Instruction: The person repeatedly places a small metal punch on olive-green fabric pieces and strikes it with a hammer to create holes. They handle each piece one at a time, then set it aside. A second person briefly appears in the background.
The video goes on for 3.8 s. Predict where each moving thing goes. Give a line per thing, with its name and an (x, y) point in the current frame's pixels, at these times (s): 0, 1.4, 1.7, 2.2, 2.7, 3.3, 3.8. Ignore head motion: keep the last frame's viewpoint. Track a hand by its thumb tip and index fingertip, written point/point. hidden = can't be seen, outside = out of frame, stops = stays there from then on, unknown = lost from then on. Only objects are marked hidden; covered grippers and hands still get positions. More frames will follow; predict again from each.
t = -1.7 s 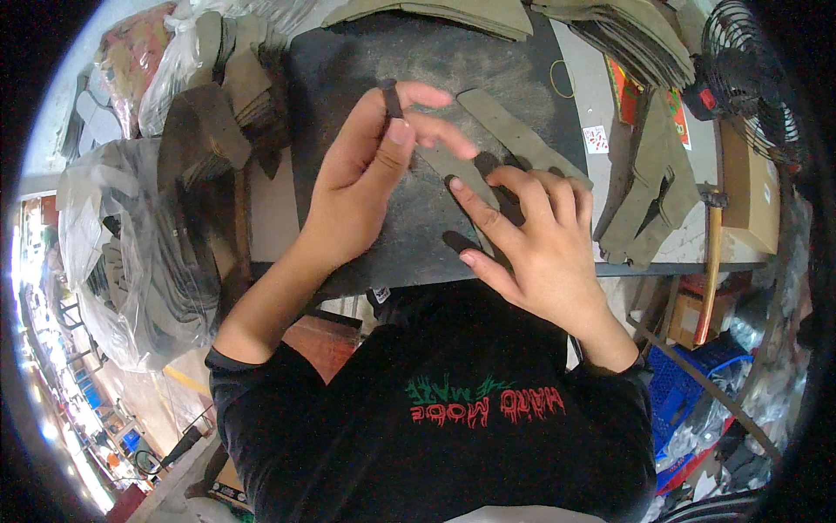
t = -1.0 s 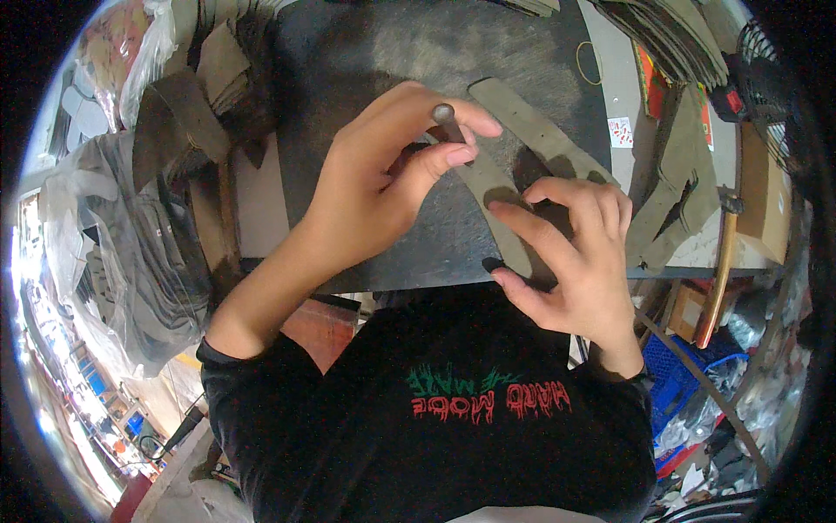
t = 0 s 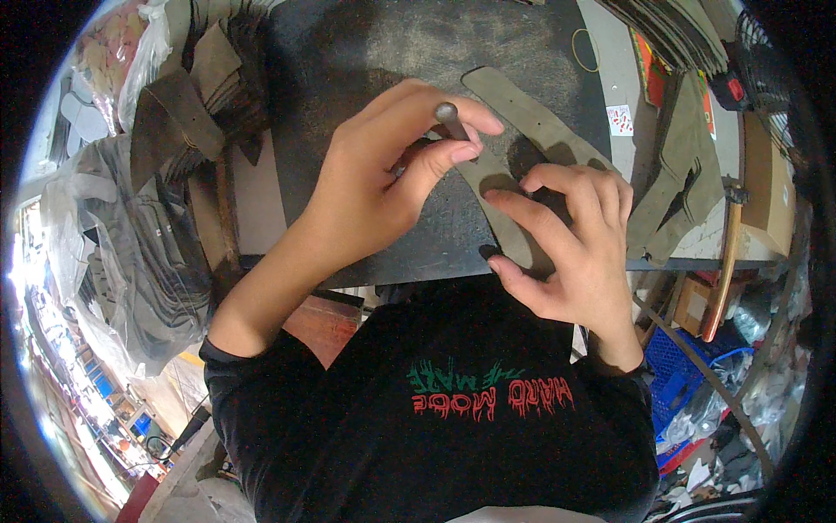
small metal punch: (455, 127) (455, 121) (467, 130) (468, 129) (475, 135) (502, 131) (509, 142)
wooden-handled hammer: (731, 238) (731, 238) (731, 238) (730, 231) (767, 251) (760, 211) (753, 215)
left hand: (468, 148)/(486, 126) (463, 138)/(479, 123) (467, 146)/(479, 139) (468, 150)/(473, 145) (467, 155)/(477, 152) (479, 154)/(492, 140) (484, 160)/(493, 149)
right hand: (504, 264)/(501, 204) (503, 257)/(499, 199) (539, 252)/(552, 198) (723, 220)/(738, 221) (764, 248)/(746, 237) (741, 229)/(735, 166) (723, 222)/(736, 172)

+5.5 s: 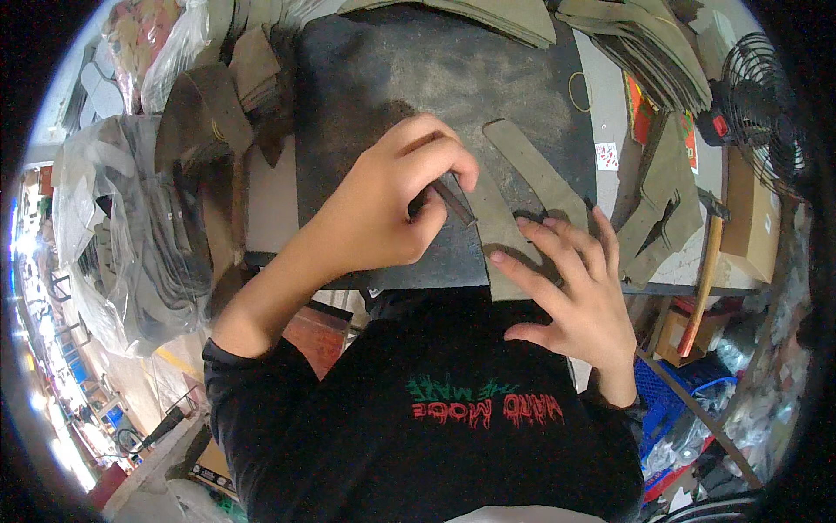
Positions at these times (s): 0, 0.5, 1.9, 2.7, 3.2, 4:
small metal punch: (453, 199) (448, 225) (406, 164) (434, 169) (441, 176) (449, 182)
olive-green U-shaped fabric piece: (533, 242) (534, 240) (655, 203) (629, 222) stops
small bunch of olive-green fabric pieces: (470, 13) (470, 13) (470, 13) outside stops
left hand: (427, 196)/(462, 181) (421, 211)/(463, 213) (410, 176)/(441, 153) (426, 175)/(458, 146) (432, 179)/(466, 143) (422, 180)/(467, 169)
right hand: (520, 330)/(500, 256) (541, 295)/(513, 254) (665, 133)/(678, 117) (526, 18)/(525, 4) (513, 26)/(510, 9) (516, 18)/(512, 14)

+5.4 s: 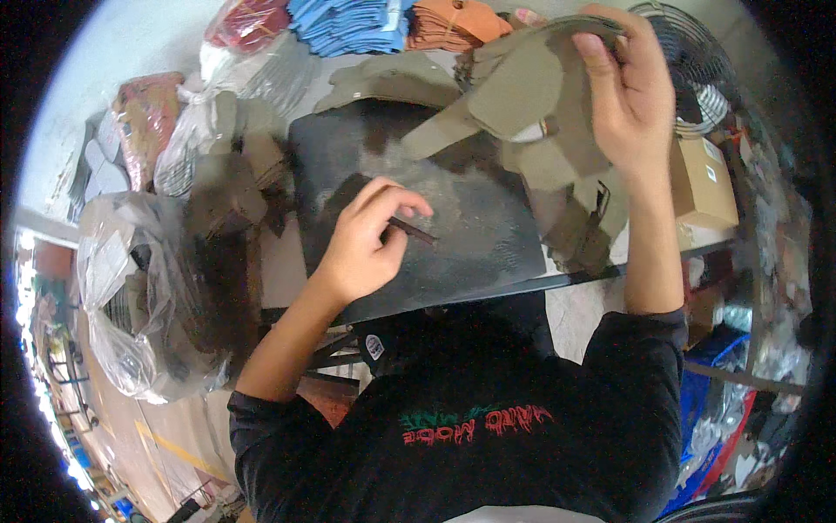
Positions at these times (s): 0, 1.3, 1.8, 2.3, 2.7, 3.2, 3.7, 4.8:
small metal punch: (410, 230) (409, 236) (410, 237) (415, 236) (419, 236) (416, 231) (326, 175) (393, 210)
small bunch of olive-green fabric pieces: (542, 98) (593, 178) (587, 187) (566, 178) stops
olive-green U-shaped fabric piece: (392, 81) (392, 81) (392, 81) (392, 81) (397, 80) (403, 78) (471, 220) (457, 198)
tiny white and red sticker: hidden (356, 95) (356, 95) (356, 95) (356, 95) (357, 95) (401, 215) (432, 210)
left hand: (391, 232)/(421, 212) (389, 236)/(418, 216) (391, 236)/(419, 219) (394, 235)/(424, 220) (399, 236)/(427, 221) (394, 229)/(418, 212) (343, 182)/(346, 175) (419, 220)/(413, 194)
right hand: (582, 39)/(581, 17) (588, 129)/(588, 120) (590, 133)/(597, 141) (530, 110)/(533, 93) (458, 106)/(459, 91) (456, 79)/(458, 72) (476, 281)/(477, 259) (445, 216)/(437, 198)

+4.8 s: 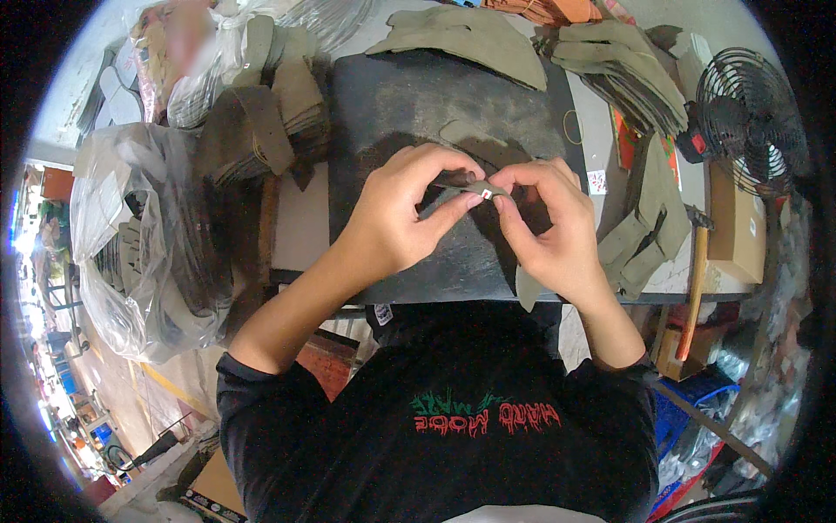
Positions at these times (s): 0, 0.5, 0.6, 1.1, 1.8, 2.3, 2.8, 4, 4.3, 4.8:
small metal punch: (444, 184) (437, 191) (438, 191) (450, 198) (437, 236) (425, 224) (406, 219) (366, 220) (390, 210) (397, 194)
olive-green U-shaped fabric piece: (512, 183) (508, 169) (508, 169) (516, 175) (521, 193) (517, 215) (512, 213) (510, 206) (507, 206) (519, 211)
tiny white and red sticker: (487, 194) (482, 193) (483, 193) (489, 204) (543, 194) (582, 188) (599, 174) hidden hidden hidden
left hand: (472, 202)/(472, 171) (469, 202)/(464, 185) (470, 202)/(465, 185) (471, 207)/(465, 187) (469, 223)/(454, 211) (459, 199)/(456, 189) (447, 192)/(450, 186) (395, 194)/(407, 182) (417, 206)/(426, 175) (414, 204)/(417, 180)
right hand: (501, 204)/(499, 182) (490, 204)/(496, 191) (491, 204)/(497, 191) (497, 215)/(506, 210) (498, 237)/(505, 230) (595, 198)/(598, 188) (621, 183)/(609, 176) (500, 301)/(497, 252) (490, 302)/(474, 254) (529, 297)/(504, 264)

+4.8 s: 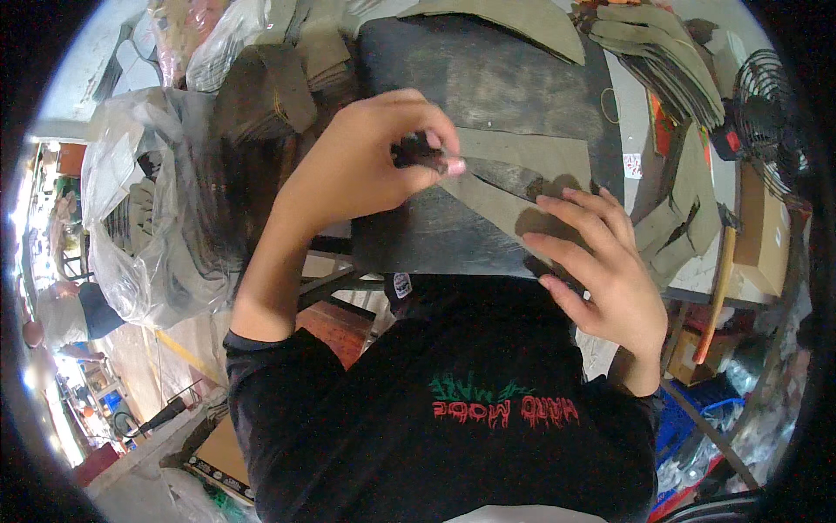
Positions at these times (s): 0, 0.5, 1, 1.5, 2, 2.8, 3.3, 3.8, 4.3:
small metal punch: (426, 158) (450, 101) (478, 157) (480, 160) (482, 160) (488, 169) (480, 182) (500, 162) hidden
left hand: (443, 170)/(447, 145) (458, 120)/(488, 106) (475, 172)/(495, 148) (481, 172)/(496, 159) (481, 173)/(497, 157) (482, 185)/(492, 178) (481, 197)/(481, 195) (499, 190)/(502, 185) (501, 189)/(501, 185)
right hand: (556, 278)/(534, 240) (508, 259)/(492, 212) (523, 233)/(505, 190) (528, 234)/(504, 195) (527, 233)/(505, 195) (526, 232)/(511, 197) (589, 230)/(588, 194) (713, 249)/(728, 256) (746, 246)/(751, 242)

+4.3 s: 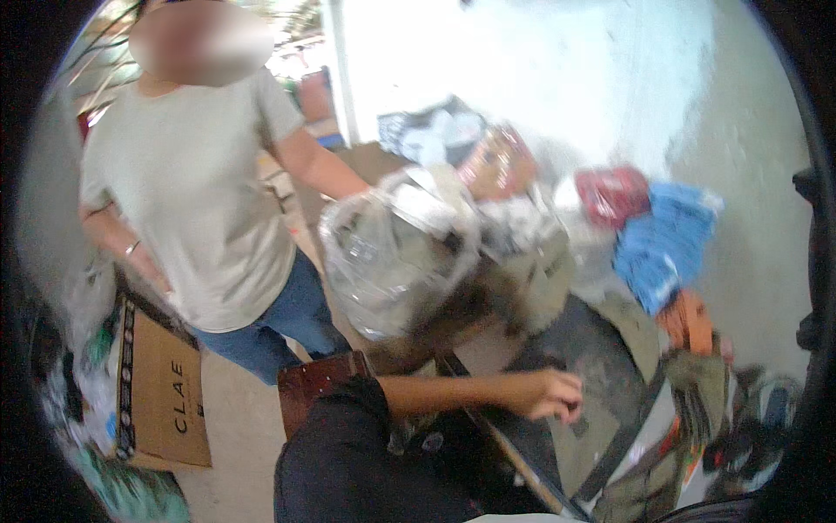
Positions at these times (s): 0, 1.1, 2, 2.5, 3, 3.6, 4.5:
small metal punch: hidden (570, 411) (572, 408) (571, 405) (523, 349) hidden hidden
wooden-handled hammer: hidden (640, 420) (628, 431) outside outside hidden hidden
left hand: (564, 419)/(565, 418) (557, 416)/(563, 416) (561, 414)/(563, 416) (560, 414)/(561, 411) (508, 370)/(530, 367) outside (488, 309)/(493, 332)
right hand: outside (670, 414)/(659, 422) (615, 440)/(653, 430) outside outside outside (582, 480)/(575, 440)

